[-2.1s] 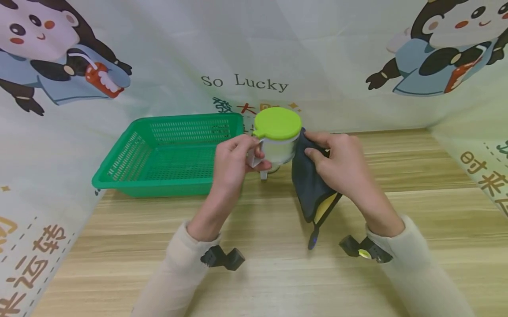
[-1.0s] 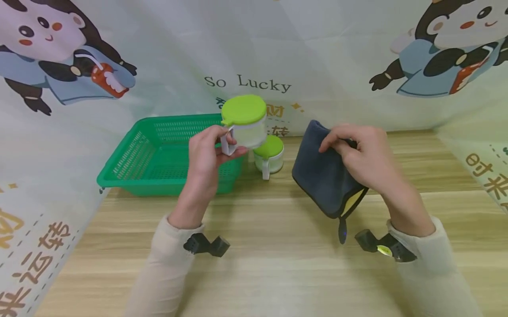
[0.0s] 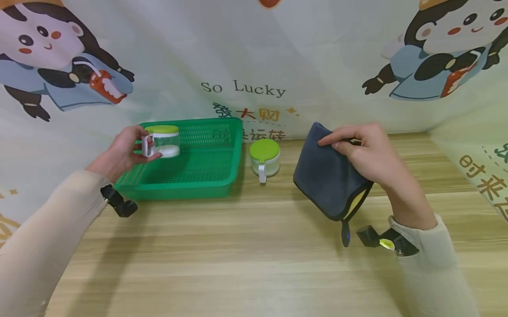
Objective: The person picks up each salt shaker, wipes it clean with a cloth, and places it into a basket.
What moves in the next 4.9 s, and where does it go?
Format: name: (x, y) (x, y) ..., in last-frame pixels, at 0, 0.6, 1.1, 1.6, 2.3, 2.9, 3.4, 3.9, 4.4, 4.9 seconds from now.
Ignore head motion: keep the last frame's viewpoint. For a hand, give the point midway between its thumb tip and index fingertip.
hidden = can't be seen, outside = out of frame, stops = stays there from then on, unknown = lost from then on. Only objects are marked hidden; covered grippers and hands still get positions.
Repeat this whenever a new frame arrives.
salt shaker with green lid: (265, 158) (265, 158) (265, 158) (265, 158) (265, 158) (265, 158) (264, 157) (262, 157) (257, 154) (249, 148)
dark gray and yellow cloth: (329, 173) (330, 175) (328, 174) (328, 174) (323, 166) (327, 169) (325, 165) (323, 164) (324, 176) (307, 191)
left hand: (152, 133) (159, 141) (161, 156) unknown
right hand: (316, 143) (316, 145) (314, 145) (313, 144) (312, 137) (315, 138) (311, 138) (313, 132) (301, 140) (285, 157)

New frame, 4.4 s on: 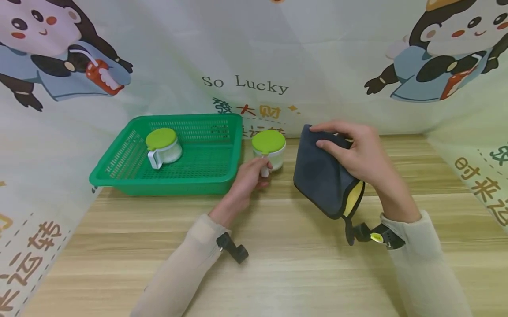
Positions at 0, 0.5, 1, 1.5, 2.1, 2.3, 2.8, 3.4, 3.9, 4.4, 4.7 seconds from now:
salt shaker with green lid: (269, 151) (278, 139) (282, 139) (280, 138) stops
dark gray and yellow cloth: (326, 174) (309, 189) (307, 194) (306, 200) (309, 203) (307, 200) (306, 201) (302, 194) (306, 203) (305, 197) (305, 202)
right hand: (304, 138) (287, 154) (279, 160) (277, 162) (278, 167) (278, 163) (277, 164) (279, 157) (275, 166) (278, 160) (275, 165)

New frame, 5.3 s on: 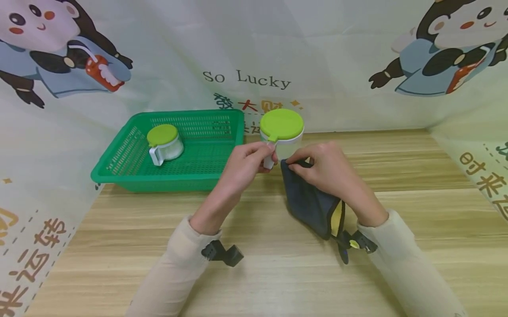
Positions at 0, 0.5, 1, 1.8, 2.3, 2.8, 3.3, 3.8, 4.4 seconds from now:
dark gray and yellow cloth: (312, 201) (309, 192) (311, 190) (314, 192) (316, 195) (319, 201) (321, 195) (319, 186) (320, 187)
right hand: (280, 164) (283, 155) (285, 153) (287, 154) (286, 158) (287, 162) (291, 155) (294, 148) (294, 150)

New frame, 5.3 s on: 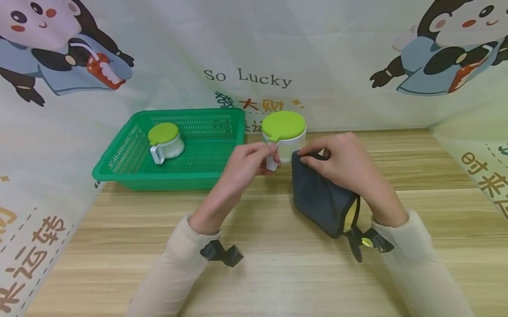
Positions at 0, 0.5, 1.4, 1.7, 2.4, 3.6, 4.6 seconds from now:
salt shaker with green lid: (284, 136) (285, 137) (282, 135) (275, 130) (268, 127) (274, 127) (264, 122)
dark gray and yellow cloth: (322, 195) (320, 189) (319, 174) (303, 170) (289, 163) (297, 162) (286, 146)
left hand: (270, 154) (270, 154) (268, 153) (266, 149) (263, 148) (263, 154) (260, 145)
right hand: (291, 157) (294, 151) (301, 134) (290, 137) (285, 138) (293, 135) (283, 132)

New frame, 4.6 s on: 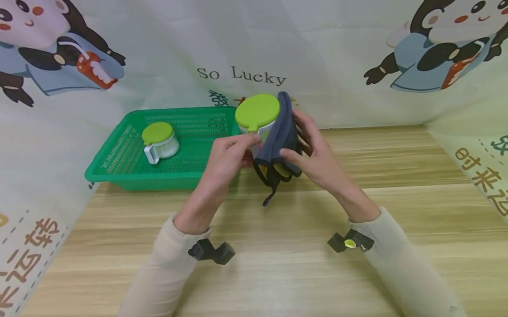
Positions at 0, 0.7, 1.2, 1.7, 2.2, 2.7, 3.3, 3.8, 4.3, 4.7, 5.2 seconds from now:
salt shaker with green lid: (258, 121) (275, 129) (288, 136) (284, 136) (296, 145) (283, 133) (295, 152) (313, 168) (308, 166) (308, 170) (293, 154)
dark gray and yellow cloth: (280, 144) (294, 156) (305, 161) (302, 162) (321, 167) (304, 154) (324, 169) (337, 184) (341, 175) (335, 184) (330, 164)
left hand: (254, 144) (265, 156) (270, 157) (268, 159) (268, 164) (266, 153) (263, 166) (268, 174) (263, 168) (262, 166) (254, 155)
right hand: (277, 130) (288, 123) (299, 129) (297, 132) (306, 132) (297, 122) (306, 135) (310, 143) (314, 144) (306, 146) (316, 137)

